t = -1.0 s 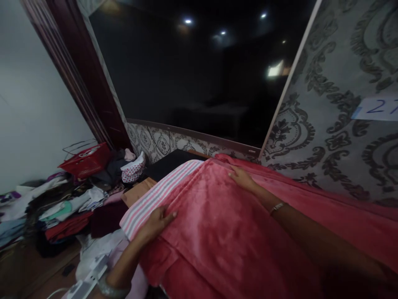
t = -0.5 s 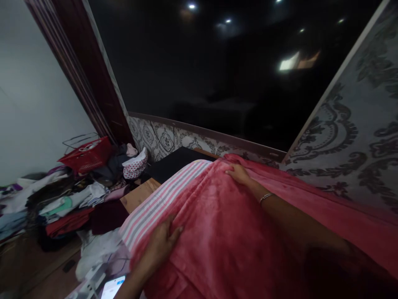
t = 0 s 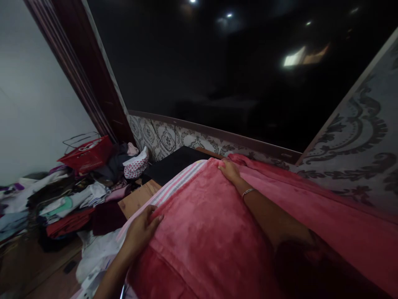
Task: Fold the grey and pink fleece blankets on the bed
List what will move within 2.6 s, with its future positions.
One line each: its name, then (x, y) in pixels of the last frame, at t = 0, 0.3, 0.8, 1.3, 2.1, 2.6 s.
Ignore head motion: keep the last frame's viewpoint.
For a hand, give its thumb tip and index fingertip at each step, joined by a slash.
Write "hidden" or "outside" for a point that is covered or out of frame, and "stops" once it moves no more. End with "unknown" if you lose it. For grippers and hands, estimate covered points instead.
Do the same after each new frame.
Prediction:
pink fleece blanket: (305, 241) (320, 258) outside outside outside outside
left hand: (163, 212)/(159, 213) (164, 212)/(159, 211) (164, 207)/(158, 203) (209, 228)/(202, 206) outside outside
right hand: (219, 166)/(220, 164) (226, 166)/(226, 164) (380, 228)/(386, 233) unknown

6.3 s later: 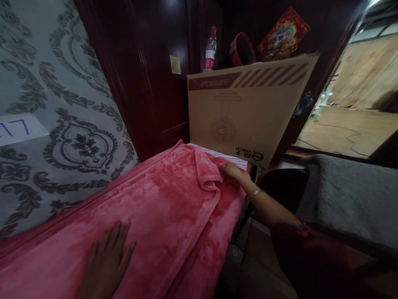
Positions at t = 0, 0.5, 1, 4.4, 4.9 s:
pink fleece blanket: (99, 241) (105, 236) (102, 238) (123, 240) (120, 244)
right hand: (221, 165)/(222, 169) (236, 159)/(238, 161) (236, 169)/(238, 167) (196, 150)/(198, 150) (193, 151)/(195, 149)

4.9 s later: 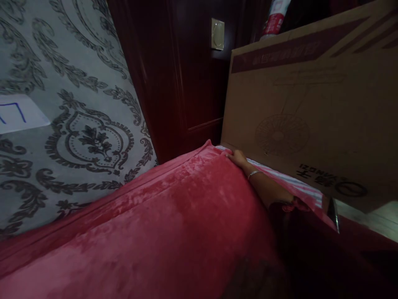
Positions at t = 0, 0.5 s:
pink fleece blanket: (124, 262) (141, 241)
right hand: (225, 155)/(227, 153) (266, 169)/(269, 176)

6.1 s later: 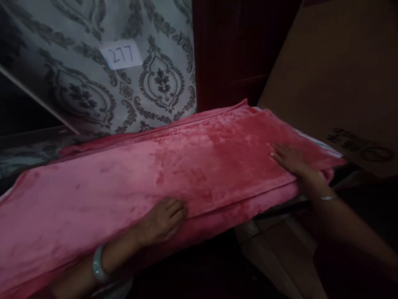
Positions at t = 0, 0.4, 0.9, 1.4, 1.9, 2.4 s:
pink fleece blanket: (168, 170) (169, 176) (168, 179) (166, 182) (168, 182) (172, 182)
left hand: (182, 218)/(189, 213) (150, 231)/(159, 221) (139, 232)/(151, 219) (86, 255)/(99, 236) (59, 274)/(81, 249) (134, 208)/(140, 188)
right hand: (268, 153)/(269, 145) (240, 186)/(234, 182) (205, 213)/(195, 212) (204, 216)/(195, 210) (206, 221)/(197, 217) (164, 190)/(155, 176)

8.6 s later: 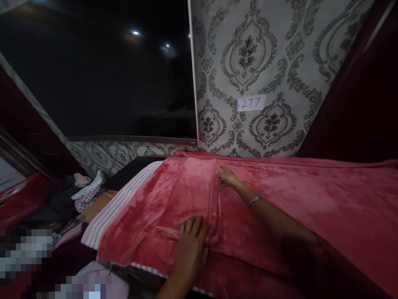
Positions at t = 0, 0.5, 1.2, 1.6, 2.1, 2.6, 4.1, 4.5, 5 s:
pink fleece blanket: (286, 208) (299, 214) (309, 220) (315, 221) (313, 215) (305, 211) (316, 221) (320, 224) (311, 223)
left hand: (203, 243)/(210, 225) (218, 242)/(229, 228) (241, 254)/(253, 240) (242, 256)/(255, 240) (256, 269)/(261, 240) (214, 167)/(211, 162) (221, 172)/(216, 166) (221, 182)/(217, 173) (222, 190)/(218, 178)
right hand: (214, 172)/(217, 166) (229, 168)/(227, 158) (239, 173)/(239, 164) (241, 177)/(241, 165) (240, 172)/(235, 163) (237, 172)/(237, 165) (240, 199)/(245, 188) (246, 208)/(251, 212) (247, 219)/(257, 227)

